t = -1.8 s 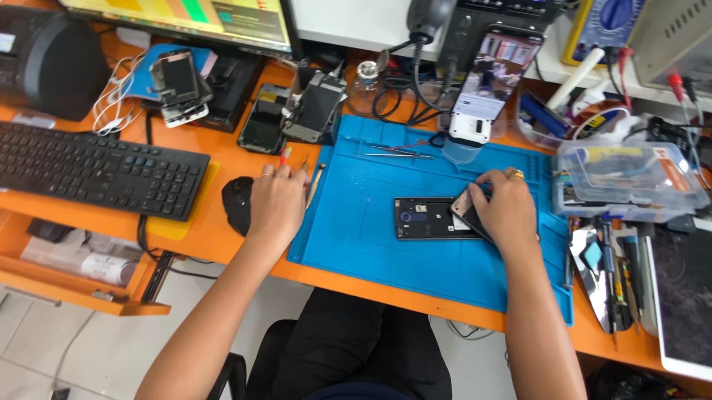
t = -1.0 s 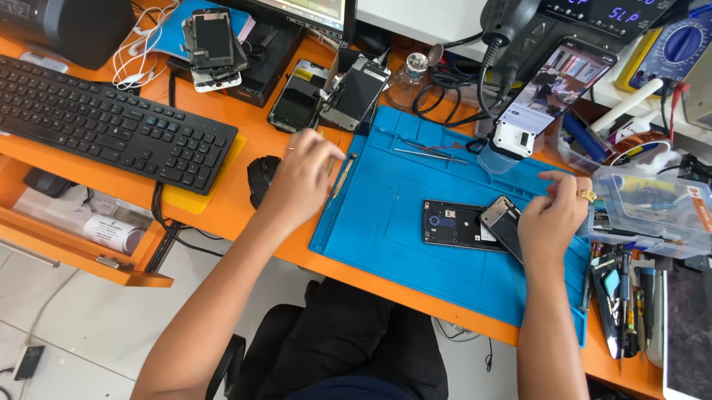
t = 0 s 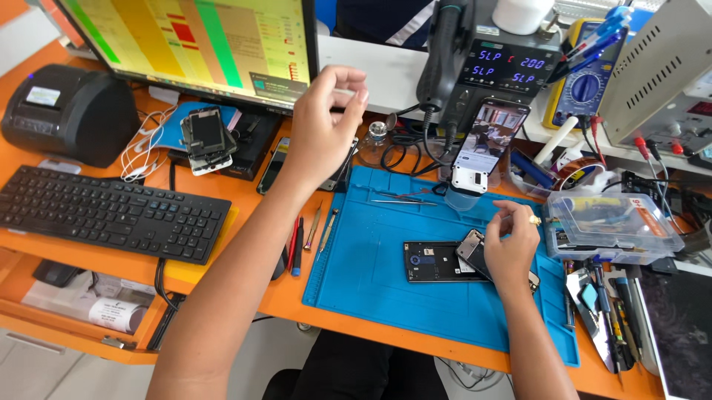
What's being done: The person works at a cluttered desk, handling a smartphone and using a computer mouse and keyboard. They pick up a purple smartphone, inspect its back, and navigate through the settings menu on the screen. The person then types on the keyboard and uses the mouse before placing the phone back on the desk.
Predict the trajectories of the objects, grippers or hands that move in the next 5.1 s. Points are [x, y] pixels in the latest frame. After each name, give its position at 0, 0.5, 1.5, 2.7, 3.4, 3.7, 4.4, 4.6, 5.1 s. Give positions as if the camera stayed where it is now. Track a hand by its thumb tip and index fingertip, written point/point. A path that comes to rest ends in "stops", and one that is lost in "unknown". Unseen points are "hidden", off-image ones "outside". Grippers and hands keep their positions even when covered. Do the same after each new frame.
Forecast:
black computer mouse: [279, 262] [279, 262] [279, 262] [265, 249] [265, 247] stops
left hand: [367, 97]/[366, 85] [397, 83]/[364, 47] [351, 375]/[354, 387] outside outside outside outside outside outside
right hand: [498, 221]/[495, 212] [497, 221]/[493, 212] [429, 245]/[422, 240] [243, 255]/[245, 233] [463, 168]/[467, 167] [461, 160]/[466, 161] [467, 163]/[469, 161] [462, 171]/[457, 171] [243, 251]/[241, 235]

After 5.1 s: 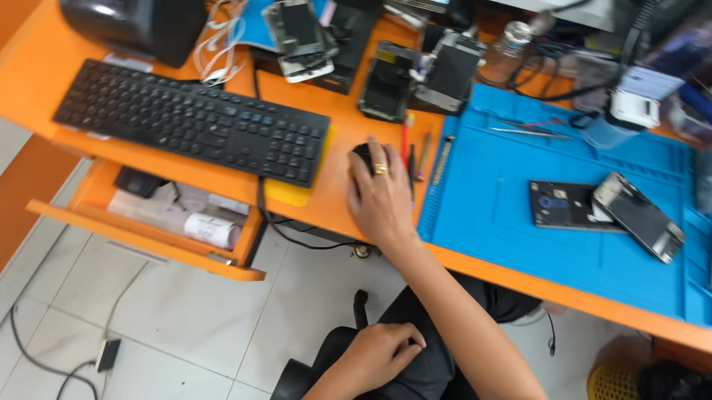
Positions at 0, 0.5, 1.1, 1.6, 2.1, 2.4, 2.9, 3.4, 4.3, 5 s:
purple smartphone: hidden hidden hidden hidden hidden hidden hidden outside [515, 248] [584, 245]
left hand: [419, 350]/[426, 350] [405, 357]/[411, 349] [405, 357]/[411, 349] [409, 354]/[415, 353] [423, 326]/[423, 330] [435, 292]/[437, 299] [471, 234]/[467, 201] outside [496, 331]/[442, 261] [585, 175]/[590, 165]
right hand: [354, 177]/[351, 159] [351, 185]/[351, 160] [352, 184]/[350, 161] [354, 188]/[352, 165] [357, 191]/[355, 166] [359, 192]/[354, 166] [347, 189]/[359, 153] [351, 185]/[364, 156] [589, 223]/[528, 167] [635, 228]/[612, 182]

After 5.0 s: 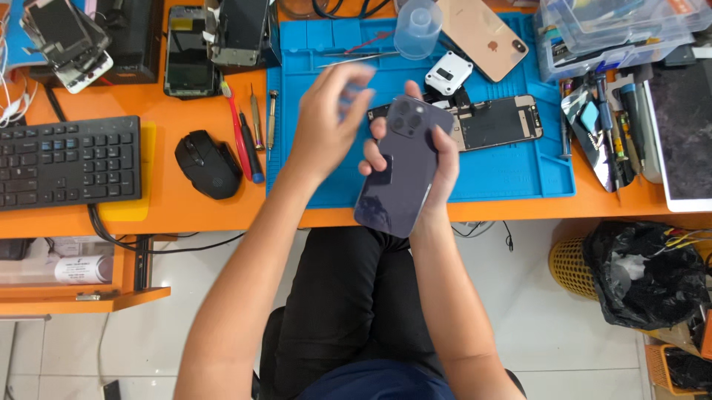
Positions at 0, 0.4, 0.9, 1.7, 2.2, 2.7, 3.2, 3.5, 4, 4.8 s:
purple smartphone: [403, 166] [432, 186] [425, 188] [423, 197] [423, 194] [416, 195] [414, 202] [416, 197] [360, 230] [335, 283]
gold smartphone: [483, 37] [483, 37] [483, 37] [495, 59] [513, 32] [472, 37] [465, 53] [465, 52] [437, 98] hidden
small white block: [448, 73] [455, 73] hidden hidden hidden hidden outside outside hidden hidden
translucent plastic cup: [417, 30] [417, 30] [383, 16] [388, 23] [388, 23] [388, 23] [388, 23] [388, 23] hidden hidden
left hand: [370, 95]/[376, 82] [457, 98]/[448, 62] [428, 8]/outside [477, 55]/[531, 31] [500, 29]/[518, 3] [471, 30]/outside [510, 72]/[489, 18] [524, 78]/[484, 17] [328, 279]/[320, 251] [318, 362]/[308, 338]
right hand: [435, 133]/[410, 91] [475, 157]/[452, 121] [471, 157]/[438, 122] [467, 166]/[438, 129] [467, 164]/[437, 128] [460, 163]/[431, 129] [452, 172]/[432, 135] [457, 171]/[433, 133] [408, 193]/[354, 164] [375, 236]/[307, 227]

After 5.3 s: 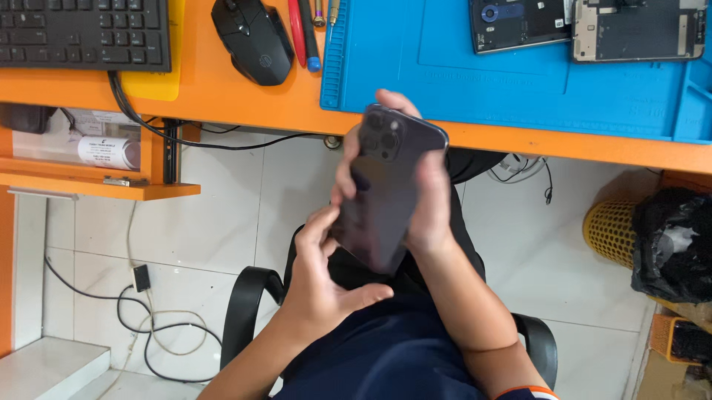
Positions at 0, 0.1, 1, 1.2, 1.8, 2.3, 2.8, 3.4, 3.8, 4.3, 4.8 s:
purple smartphone: [387, 187] [373, 189] [330, 198] [338, 171] [354, 180] [353, 189] [370, 177] [374, 179] [376, 180] [380, 181] [377, 189]
left hand: [379, 292]/[341, 217] [377, 272]/[350, 198] [283, 211]/[366, 195] [335, 248]/[338, 184] [281, 221]/[293, 210] [318, 248]/[342, 198] [312, 241]/[330, 226] [336, 288]/[349, 226] [354, 310]/[361, 273] [323, 281]/[339, 230] [330, 292]/[344, 230]
right hand: [414, 160]/[383, 110] [355, 168]/[374, 111] [367, 157]/[318, 117] [381, 126]/[332, 79] [398, 142]/[345, 95] [399, 145]/[340, 103] [419, 133]/[357, 87] [425, 134]/[360, 91] [426, 134]/[363, 91] [429, 133]/[366, 90] [428, 141]/[364, 98]

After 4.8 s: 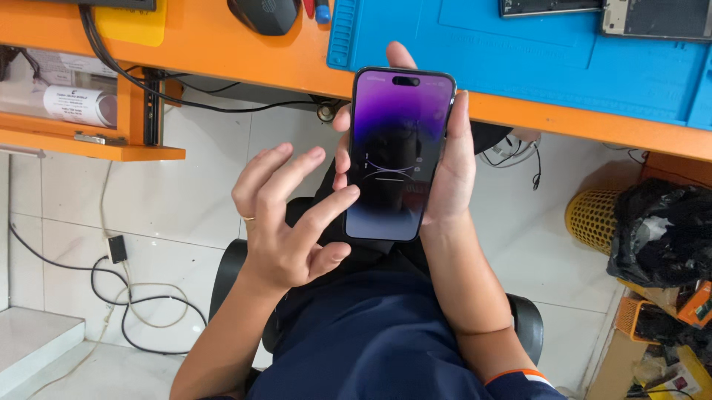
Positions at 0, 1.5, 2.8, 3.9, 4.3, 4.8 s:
left hand: [346, 264]/[359, 198] [325, 236]/[350, 188] [335, 240]/[370, 164] [340, 258]/[379, 204] [346, 257]/[382, 192] [354, 257]/[385, 195]

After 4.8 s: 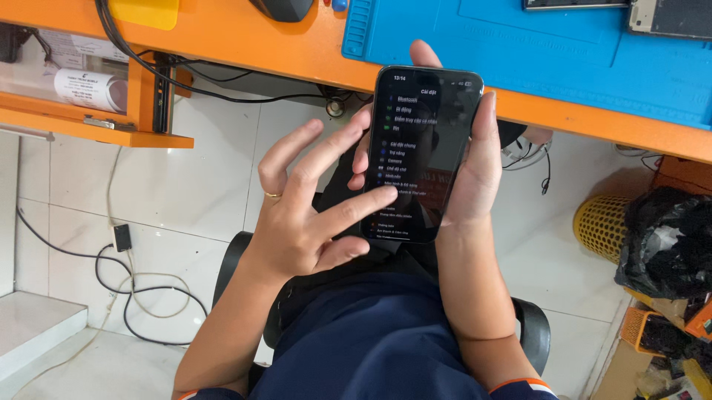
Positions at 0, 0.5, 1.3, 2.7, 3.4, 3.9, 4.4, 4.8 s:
purple smartphone: [419, 154] [416, 155] [416, 159] [415, 152] [446, 98] outside outside outside
detached phone screen assembly: [672, 17] [672, 17] [672, 17] [672, 17] [672, 17] [672, 17] outside outside
opened black phone body: [575, 4] [575, 4] [575, 4] [575, 4] [575, 4] outside outside outside
left hand: [365, 257]/[398, 196] [356, 260]/[384, 196] [341, 269]/[371, 206] [401, 238]/[361, 153] [428, 177]/[394, 114] [463, 68]/[402, 15] [496, 54]/outside [542, 28]/outside
right hand: [492, 101]/[414, 50] [489, 107]/[411, 52] [487, 112]/[407, 55] [500, 136]/[456, 40] [559, 89]/outside [570, 6]/outside [635, 31]/outside outside

